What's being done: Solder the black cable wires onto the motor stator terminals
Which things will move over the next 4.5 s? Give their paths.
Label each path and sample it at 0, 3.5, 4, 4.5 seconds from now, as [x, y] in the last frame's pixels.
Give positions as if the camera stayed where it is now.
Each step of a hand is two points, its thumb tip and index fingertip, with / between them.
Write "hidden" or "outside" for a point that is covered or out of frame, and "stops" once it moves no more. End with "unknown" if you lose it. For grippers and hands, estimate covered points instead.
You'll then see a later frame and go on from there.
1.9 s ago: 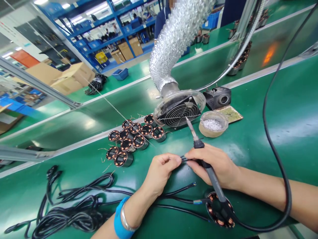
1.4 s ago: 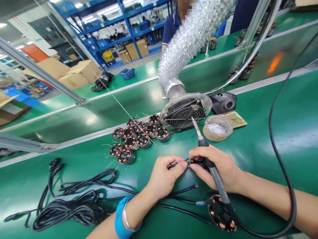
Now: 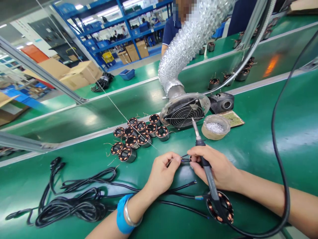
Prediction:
soldering iron: [206, 165] hidden hidden [130, 109]
copper-wound motor stator: [197, 160] hidden hidden [130, 112]
copper-wound motor stator: [220, 208] hidden hidden [135, 119]
bunch of black power cables: [84, 194] [87, 192] [88, 187] outside
left hand: [182, 157]/[184, 164] [66, 207]/[73, 195] [70, 192]/[75, 185] outside

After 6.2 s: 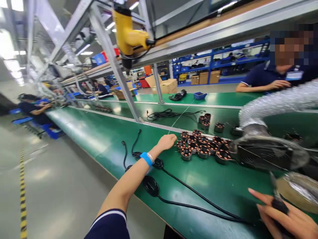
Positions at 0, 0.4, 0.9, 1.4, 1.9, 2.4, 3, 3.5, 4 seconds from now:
soldering iron: hidden [266, 217] [253, 197] [249, 193] [295, 220] [293, 227] [284, 217] [282, 218] [283, 221]
copper-wound motor stator: [219, 127] [219, 127] [219, 127] [214, 123] [241, 162] [256, 192] [253, 197] [253, 198] [264, 210]
copper-wound motor stator: [205, 125] [205, 125] [197, 122] [197, 117] [212, 150] [229, 175] [227, 171] stops
left hand: [180, 142]/[178, 141] [185, 134]/[182, 134] [201, 123]/[198, 120] [203, 120]/[200, 118] [212, 149]/[207, 153] [236, 185]/[229, 179] [229, 202]/[245, 215] [232, 198]/[247, 189] [230, 186]/[236, 196]

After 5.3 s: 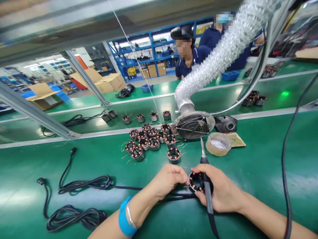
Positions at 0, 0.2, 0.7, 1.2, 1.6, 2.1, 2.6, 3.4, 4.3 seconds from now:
soldering iron: [206, 179] [207, 176] [207, 173] [207, 171] [212, 173] [211, 173] [214, 173] [204, 166] [207, 169]
copper-wound motor stator: [197, 181] [198, 178] [198, 175] [202, 171] [204, 172] [204, 173] [207, 177] hidden [203, 175]
black power cable: [87, 185] [87, 185] [87, 185] [109, 176] [90, 185] [89, 184] [93, 185] [95, 184] [92, 186]
left hand: [189, 179]/[187, 184] [195, 178]/[188, 182] [186, 178]/[182, 185] [185, 203]/[181, 194] [176, 187]/[167, 184] [187, 186]/[182, 187] [191, 178]/[185, 179] [184, 156]/[182, 163] [190, 167]/[185, 173]
right hand: [201, 187]/[194, 172] [201, 185]/[195, 170] [201, 184]/[197, 168] [204, 182]/[198, 165] [208, 180]/[200, 164] [208, 181]/[199, 164] [201, 172]/[202, 168] [187, 162]/[191, 160] [198, 162]/[194, 159]

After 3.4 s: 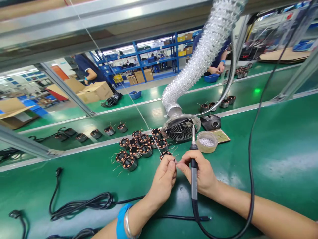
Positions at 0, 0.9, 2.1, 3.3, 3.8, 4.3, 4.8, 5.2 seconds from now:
soldering iron: [194, 166] [197, 168] [227, 169] [222, 189] [224, 183] [210, 176] [199, 172] [202, 172]
copper-wound motor stator: hidden [194, 175] [194, 175] [194, 175] [194, 175] [194, 175] [188, 180] [190, 175]
black power cable: [83, 205] [80, 207] [87, 202] [88, 201] [88, 201] [81, 204] [75, 211] [80, 208]
left hand: [174, 159]/[174, 166] [182, 169]/[178, 176] [183, 166]/[180, 174] [184, 166]/[182, 175] [183, 167]/[181, 174] [184, 168]/[181, 175] [186, 174]/[183, 178] [186, 173]/[182, 177]
right hand: [179, 164]/[181, 162] [189, 163]/[184, 160] [209, 166]/[206, 163] [207, 184]/[200, 178] [209, 179]/[202, 172] [197, 166]/[189, 165] [190, 173]/[184, 169] [190, 171]/[186, 166]

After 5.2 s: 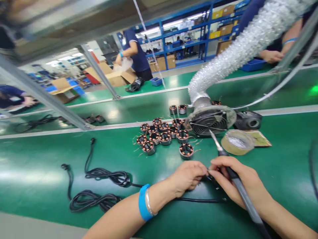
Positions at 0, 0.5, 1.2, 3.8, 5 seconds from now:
soldering iron: [234, 176] [233, 177] [282, 191] [241, 177] [237, 182]
copper-wound motor stator: [217, 175] [220, 174] [227, 176] [218, 178] [221, 177]
black power cable: [108, 176] [115, 173] [117, 172] [103, 180] [114, 174]
left hand: [212, 171]/[204, 175] [212, 167]/[204, 174] [210, 170]/[205, 177] [208, 176]/[209, 180] [213, 168]/[206, 178]
right hand: [216, 171]/[213, 165] [218, 169]/[214, 162] [253, 182]/[243, 177] [223, 180]/[218, 177] [223, 173]/[218, 169]

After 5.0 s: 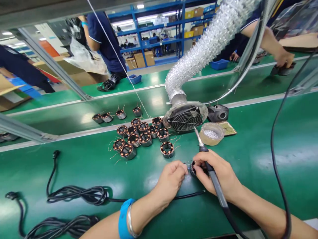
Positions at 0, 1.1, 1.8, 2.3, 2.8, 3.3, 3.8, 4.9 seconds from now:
soldering iron: [211, 171] [252, 184] [252, 187] [244, 210] [251, 208] [248, 208] [251, 184] [214, 176]
black power cable: [79, 195] [83, 194] [84, 192] stops
left hand: [191, 162]/[185, 173] [189, 165]/[185, 177] [188, 166]/[185, 177] [188, 167]/[185, 178] [187, 167]/[185, 178] [188, 167]/[185, 178] [189, 167]/[186, 178] [193, 169]/[186, 173]
right hand: [200, 165]/[194, 162] [227, 174]/[217, 157] [227, 183]/[218, 178] [223, 196]/[211, 192] [227, 195]/[215, 189] [226, 197]/[215, 190] [225, 167]/[220, 157] [201, 169]/[197, 169]

